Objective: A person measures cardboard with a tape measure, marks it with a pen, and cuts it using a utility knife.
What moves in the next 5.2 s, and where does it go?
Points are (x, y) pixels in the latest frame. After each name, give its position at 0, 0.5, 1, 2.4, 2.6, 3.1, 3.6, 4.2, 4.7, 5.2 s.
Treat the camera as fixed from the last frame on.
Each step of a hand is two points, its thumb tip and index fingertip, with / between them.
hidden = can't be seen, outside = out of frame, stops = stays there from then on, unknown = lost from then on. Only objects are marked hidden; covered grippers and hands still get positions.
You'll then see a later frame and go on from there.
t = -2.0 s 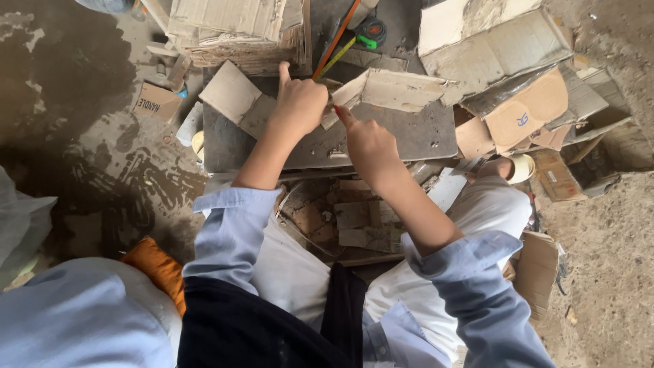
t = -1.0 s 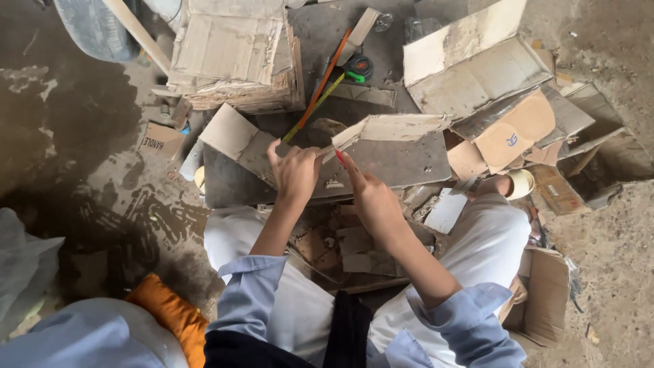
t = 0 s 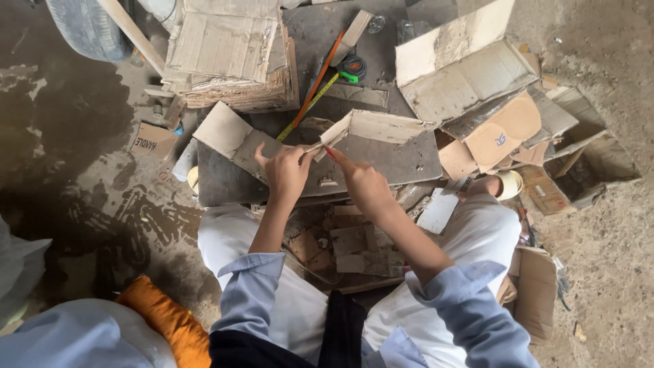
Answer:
red utility knife: (330, 151) (336, 155) (334, 150) (355, 162) (356, 160) (353, 163) (348, 165) (350, 160) (361, 174) (419, 176)
folded stained cardboard sheet: (373, 126) (369, 121) (376, 125) (403, 145) (404, 144) (393, 137) (383, 135) (370, 98) (402, 111) (402, 111)
narrow cardboard strip: (313, 149) (313, 145) (319, 150) (342, 152) (342, 149) (337, 162) (334, 170) (333, 172) (252, 129) (256, 151)
left hand: (315, 149)/(310, 154) (311, 146)/(310, 145) (313, 150)/(315, 146) (337, 157)/(336, 151) (342, 158)/(338, 154) (336, 157)/(334, 154) (330, 151)/(332, 149) (329, 144)/(335, 145) (283, 152)/(262, 145) (368, 139)/(356, 144)
right hand: (351, 173)/(335, 153) (353, 180)/(340, 157) (353, 175)/(335, 153) (368, 187)/(359, 163) (367, 187)/(357, 162) (366, 183)/(354, 163) (361, 181)/(350, 159) (364, 183)/(351, 159) (370, 196)/(363, 173) (414, 192)/(423, 178)

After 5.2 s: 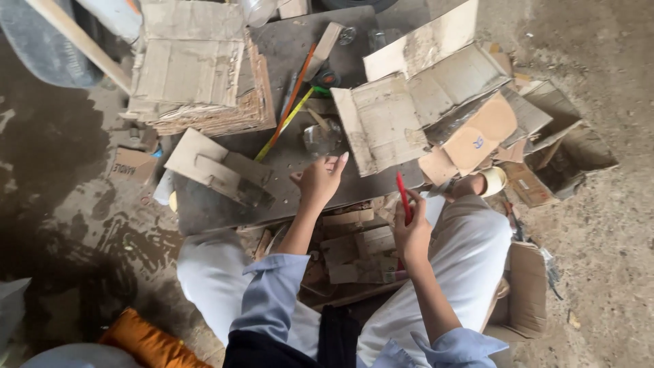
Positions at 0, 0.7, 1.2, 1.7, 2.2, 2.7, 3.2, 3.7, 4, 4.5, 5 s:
red utility knife: (402, 189) (412, 190) (370, 211) (362, 214) (342, 203) (338, 191) (341, 181) (337, 181) (335, 186) (325, 195) (350, 162)
folded stained cardboard sheet: (378, 125) (330, 139) (315, 171) (320, 177) (315, 172) (313, 171) (310, 167) (311, 170) (313, 171) (312, 176) (310, 176)
left hand: (347, 156)/(335, 160) (321, 187)/(317, 187) (310, 214)/(312, 215) (312, 223)/(305, 222) (354, 213)/(340, 193) (348, 211)/(341, 194) (344, 210)/(340, 192) (345, 208)/(340, 190) (347, 209)/(341, 192) (351, 209)/(341, 192) (354, 214)/(340, 193)
right hand: (398, 205)/(406, 191) (398, 211)/(401, 197) (382, 213)/(374, 198) (387, 224)/(376, 209) (378, 229)/(367, 214) (369, 235)/(365, 216) (371, 234)/(367, 216) (369, 225)/(362, 208) (362, 226)/(358, 207) (361, 220)/(362, 205) (389, 177)/(395, 165)

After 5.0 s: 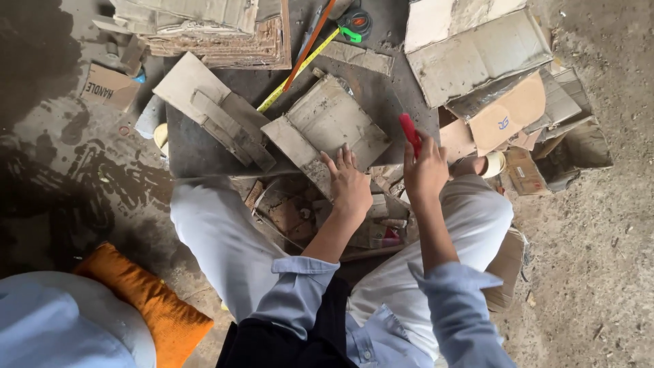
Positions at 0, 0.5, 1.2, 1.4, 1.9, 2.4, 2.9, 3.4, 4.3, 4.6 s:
red utility knife: (408, 127) (392, 114) (392, 114) (392, 114) (392, 114) (392, 114) (399, 121) (411, 138) (357, 156) (355, 151)
folded stained cardboard sheet: (325, 133) (326, 130) (323, 130) (328, 130) (327, 131) (326, 131) (328, 132) (335, 152) stops
small brown tape scrap: hidden hidden hidden (436, 96) (408, 146) (453, 125) hidden hidden hidden hidden
left hand: (365, 181)/(353, 156) (363, 187)/(355, 165) (378, 191)/(353, 170) (377, 192)/(354, 159) (377, 190)/(356, 157) (374, 187)/(354, 157) (376, 191)/(355, 160) (384, 206)/(362, 171) (356, 177)/(337, 143) (358, 175)/(339, 144)
right hand: (408, 147)/(417, 135) (362, 131)/(374, 133) (384, 125)/(395, 116) (447, 105)/(459, 86) (425, 135)/(427, 135) (448, 125)/(448, 137) (419, 150)/(435, 136) (422, 159)/(428, 152) (368, 178)/(369, 166) (369, 177)/(370, 164)

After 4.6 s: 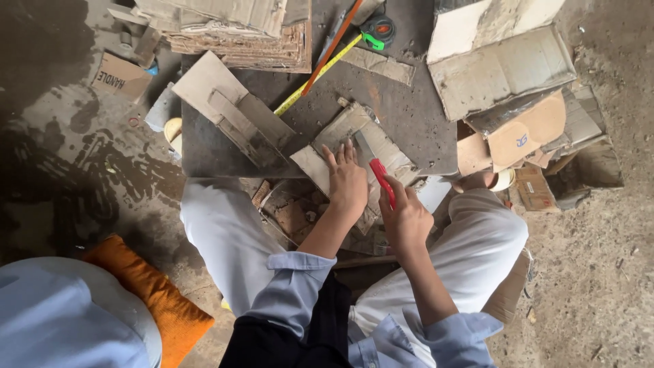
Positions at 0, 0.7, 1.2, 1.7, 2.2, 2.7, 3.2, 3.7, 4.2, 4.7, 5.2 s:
red utility knife: (378, 169) (375, 159) (374, 168) (385, 169) (412, 138) (412, 138) (412, 138) (412, 138) (412, 138) (414, 136) (382, 149)
crumpled clear packing tape: hidden hidden hidden hidden hidden (344, 99) (377, 97) (375, 97) (409, 61) (426, 38) (426, 38)
left hand: (371, 187)/(353, 153) (363, 193)/(352, 158) (365, 195)/(353, 155) (363, 194)/(352, 155) (355, 180)/(352, 154) (349, 182)/(350, 168) (355, 184)/(347, 176) (352, 177)/(352, 159) (353, 179)/(350, 168) (354, 172)/(354, 156) (353, 174)/(353, 153)
right hand: (384, 190)/(385, 177) (381, 183)/(381, 169) (382, 189)/(382, 177) (391, 190)/(392, 178) (381, 136)/(384, 128) (343, 93)/(347, 93) (392, 84)/(397, 80) (377, 92)/(383, 93) (455, 34)/(460, 36) (409, 149)/(429, 138) (384, 163)/(383, 149)

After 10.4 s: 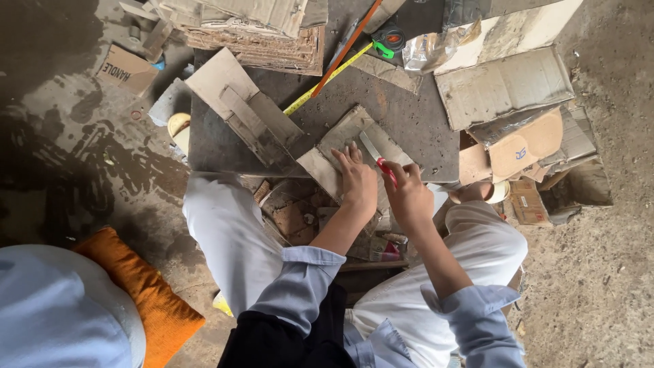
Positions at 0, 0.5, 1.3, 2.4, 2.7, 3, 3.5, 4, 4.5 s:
red utility knife: (382, 164) (380, 163) (377, 162) (376, 161) (379, 160) (407, 151) stops
left hand: (361, 175)/(360, 156) (360, 174)/(358, 155) (360, 175)/(359, 156) (361, 175)/(358, 156) (358, 176)/(358, 156) (358, 178)/(358, 157) (359, 181)/(356, 174) stops
right hand: (383, 175)/(384, 163) (381, 175)/(384, 166) (376, 175)/(379, 166) (377, 174)/(380, 164) (381, 172)/(381, 162) (406, 161)/(408, 151) (364, 132)/(367, 126) (390, 86)/(393, 88) (383, 91)/(391, 90)

